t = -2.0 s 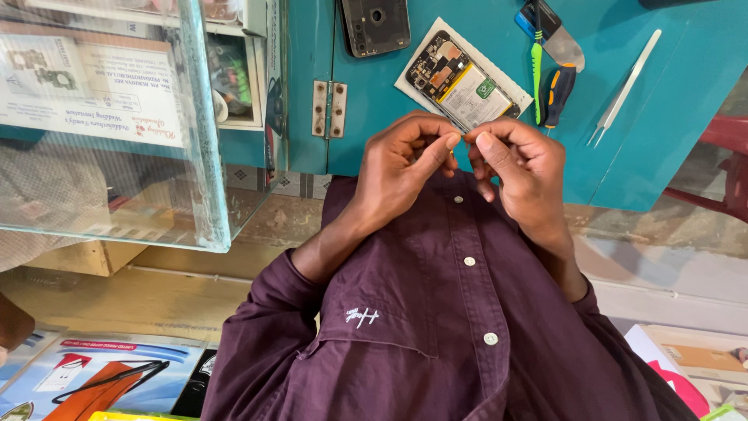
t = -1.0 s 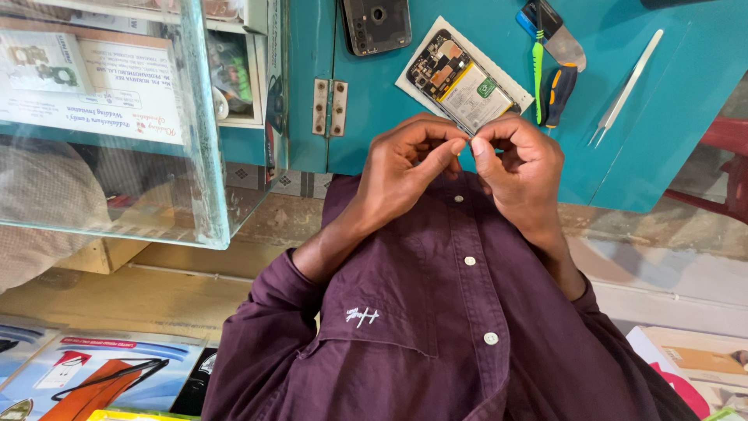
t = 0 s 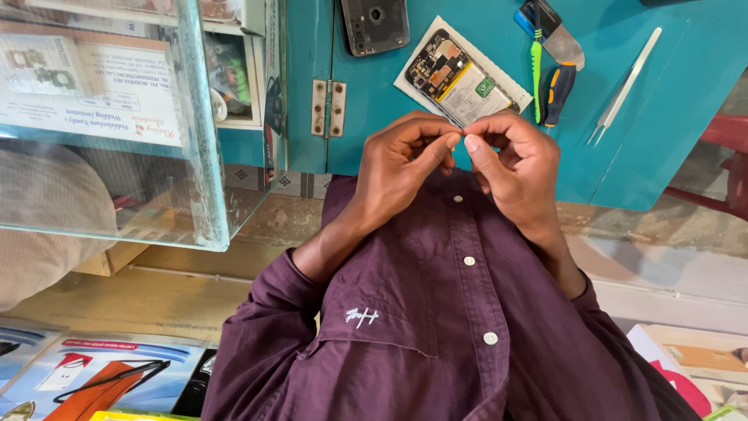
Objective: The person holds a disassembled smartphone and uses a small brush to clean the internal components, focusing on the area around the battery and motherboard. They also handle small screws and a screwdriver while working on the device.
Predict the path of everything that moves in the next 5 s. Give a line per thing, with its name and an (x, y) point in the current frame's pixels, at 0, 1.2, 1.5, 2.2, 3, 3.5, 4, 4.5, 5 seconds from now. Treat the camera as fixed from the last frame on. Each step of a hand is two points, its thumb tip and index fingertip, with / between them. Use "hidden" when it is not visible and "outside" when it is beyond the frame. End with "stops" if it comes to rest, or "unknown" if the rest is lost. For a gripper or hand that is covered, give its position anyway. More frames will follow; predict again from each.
tiny flex cable part: (462, 136) (454, 136) (460, 134) (450, 140) (442, 131) (424, 114) (416, 115) (447, 123) (449, 127)
left hand: (453, 139)/(458, 131) (447, 131)/(452, 125) (452, 135)/(456, 127) (445, 128)/(450, 130) (429, 114)/(447, 118) (412, 115)/(418, 99) (395, 111)/(401, 94) (432, 123)/(440, 104) (435, 127)/(438, 110)
right hand: (472, 139)/(472, 135) (467, 140)/(467, 141) (466, 143)/(468, 145) (461, 145)/(460, 144) (477, 124)/(475, 128) (444, 88)/(445, 92) (418, 121)/(422, 125) (458, 131)/(454, 126) (460, 131)/(457, 135)

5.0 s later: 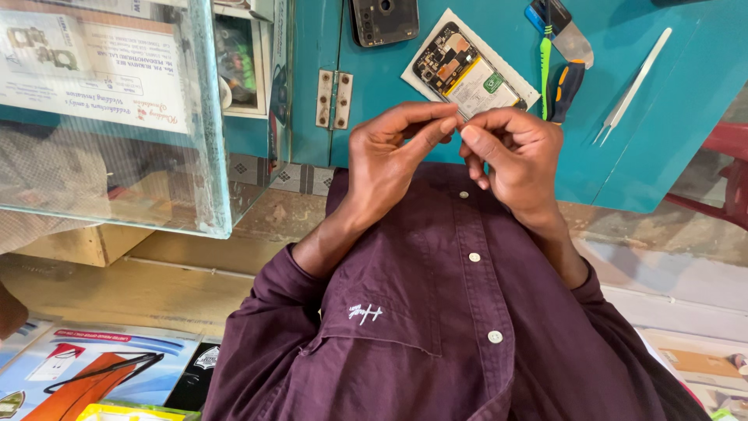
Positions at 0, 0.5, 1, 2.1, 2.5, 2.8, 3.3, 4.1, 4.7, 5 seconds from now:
left hand: (445, 124)/(448, 106) (440, 117)/(438, 104) (444, 121)/(443, 105) (453, 134)/(454, 127) (454, 137)/(455, 126) (455, 135)/(454, 124) (455, 136)/(454, 126) (455, 139)/(455, 131) (453, 140)/(452, 135) (454, 140)/(453, 137)

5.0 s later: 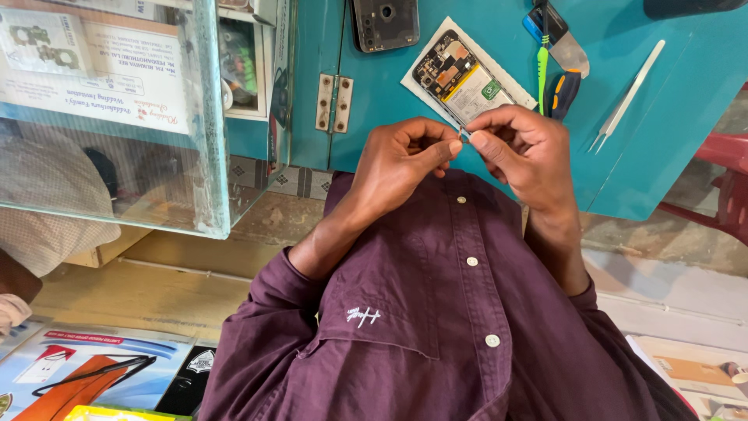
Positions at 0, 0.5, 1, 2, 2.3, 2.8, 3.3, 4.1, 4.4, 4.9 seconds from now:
opened smartphone with exposed battery: (465, 82) (465, 82) (465, 82) (465, 82) (466, 86) (482, 86) (477, 105) (483, 180) (481, 189) (473, 209)
green and black brush: (542, 61) (542, 61) (542, 61) (542, 61) (542, 61) (542, 61) (542, 61) (572, 30) (617, 132) (596, 173)
tiny flex cable part: (462, 138) (456, 143) (438, 138) (405, 128) (405, 128) hidden hidden hidden hidden hidden
left hand: (456, 145)/(455, 142) (450, 142)/(454, 141) (441, 134)/(450, 114) (402, 100)/(404, 83) (416, 82)/(415, 61) (444, 86)/(442, 58) (447, 89)/(472, 71) (468, 159)/(473, 122) (469, 159)/(474, 126) (471, 178)/(472, 143)
right hand: (475, 137)/(473, 129) (477, 128)/(476, 128) (450, 128)/(451, 134) (483, 104)/(492, 88) (456, 134)/(499, 69) (459, 134)/(536, 85) (534, 89)/(579, 65) (567, 21)/(580, 15) (588, 112)/(613, 103) (513, 180)/(516, 162)

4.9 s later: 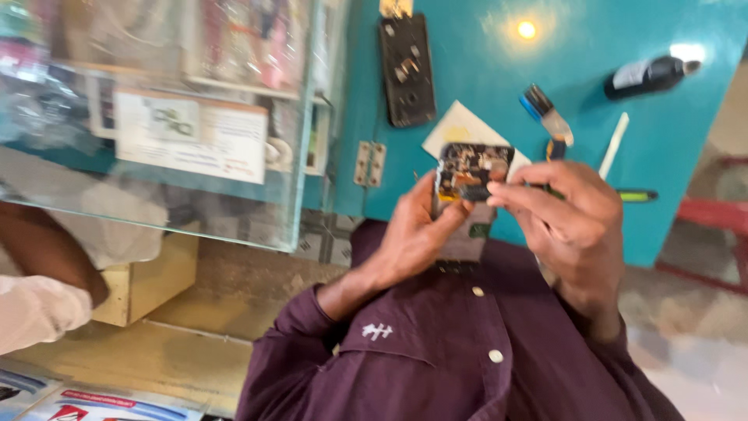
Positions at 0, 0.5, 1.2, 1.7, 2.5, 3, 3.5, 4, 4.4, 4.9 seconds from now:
opened smartphone with exposed battery: (466, 206) (456, 231) (449, 216) (448, 219) (481, 210) (469, 202) (474, 197) (472, 200) stops
green and black brush: (561, 193) (558, 206) (543, 175) (539, 178) (564, 183) (588, 176) (555, 185) (540, 185) (571, 171) (584, 147)
left hand: (469, 205)/(468, 179) (469, 212)/(466, 195) (458, 192)/(453, 177) (458, 195)/(450, 184) (480, 194)/(482, 181) (460, 183)/(471, 169) (457, 186)/(469, 170) (454, 190)/(464, 174) (452, 192)/(464, 179) (459, 189)/(465, 176)
right hand: (500, 201)/(499, 185) (498, 213)/(496, 193) (489, 182)/(486, 163) (485, 185)/(484, 167) (501, 194)/(505, 183) (542, 170)/(548, 158) (499, 186)/(510, 167) (478, 189)/(484, 175) (504, 168)/(509, 159) (515, 159)/(518, 155)

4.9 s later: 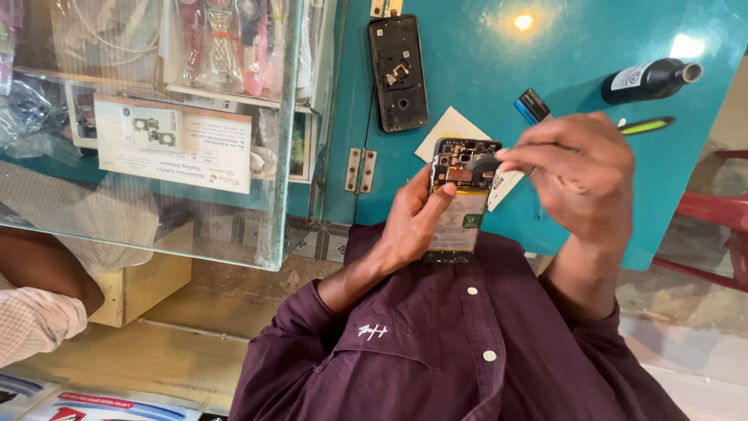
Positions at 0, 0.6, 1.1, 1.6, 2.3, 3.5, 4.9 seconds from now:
opened smartphone with exposed battery: (459, 200) (456, 201) (455, 201) (457, 205) (457, 207) (445, 207) (453, 212)
green and black brush: (573, 143) (584, 126) (596, 112) (560, 106) (579, 110) (592, 136) (524, 200)
right hand: (505, 155)/(507, 151) (526, 141)/(515, 138) (517, 117)/(514, 116) (487, 139)/(487, 138) (496, 138)/(497, 134) (518, 159)/(518, 158) (520, 182)/(527, 167)

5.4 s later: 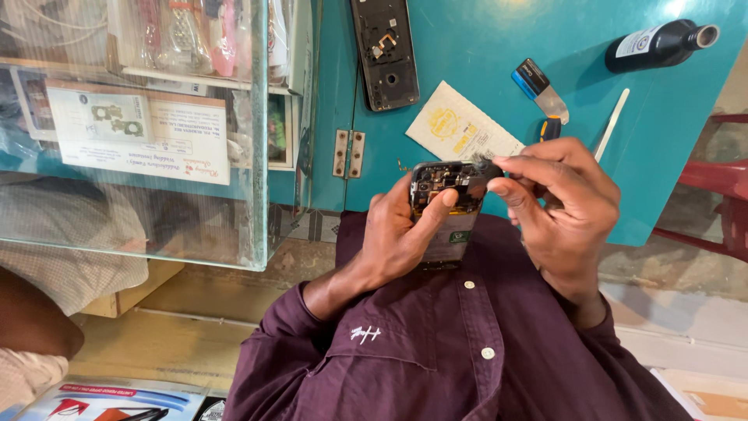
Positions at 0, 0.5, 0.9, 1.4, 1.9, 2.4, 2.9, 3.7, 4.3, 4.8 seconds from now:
green and black brush: (520, 189) (527, 184) (560, 147) (554, 175) (549, 175) (562, 155) (549, 180) (542, 190) (559, 182) (562, 184)
left hand: (453, 196)/(448, 185) (448, 199)/(443, 185) (452, 198)/(448, 186) (449, 195)/(448, 183) (451, 192)/(449, 183) (446, 188)/(450, 180) (441, 185)/(450, 177) (436, 181)/(446, 172) (451, 191)/(446, 181) (445, 188)/(442, 185)
right hand: (491, 181)/(504, 161) (484, 174)/(494, 159) (532, 136)/(545, 126) (506, 173)/(519, 150) (504, 169)/(509, 155) (530, 135)/(533, 131) (501, 179)/(512, 157) (498, 184)/(502, 170) (504, 186)/(513, 171) (496, 205)/(488, 192)

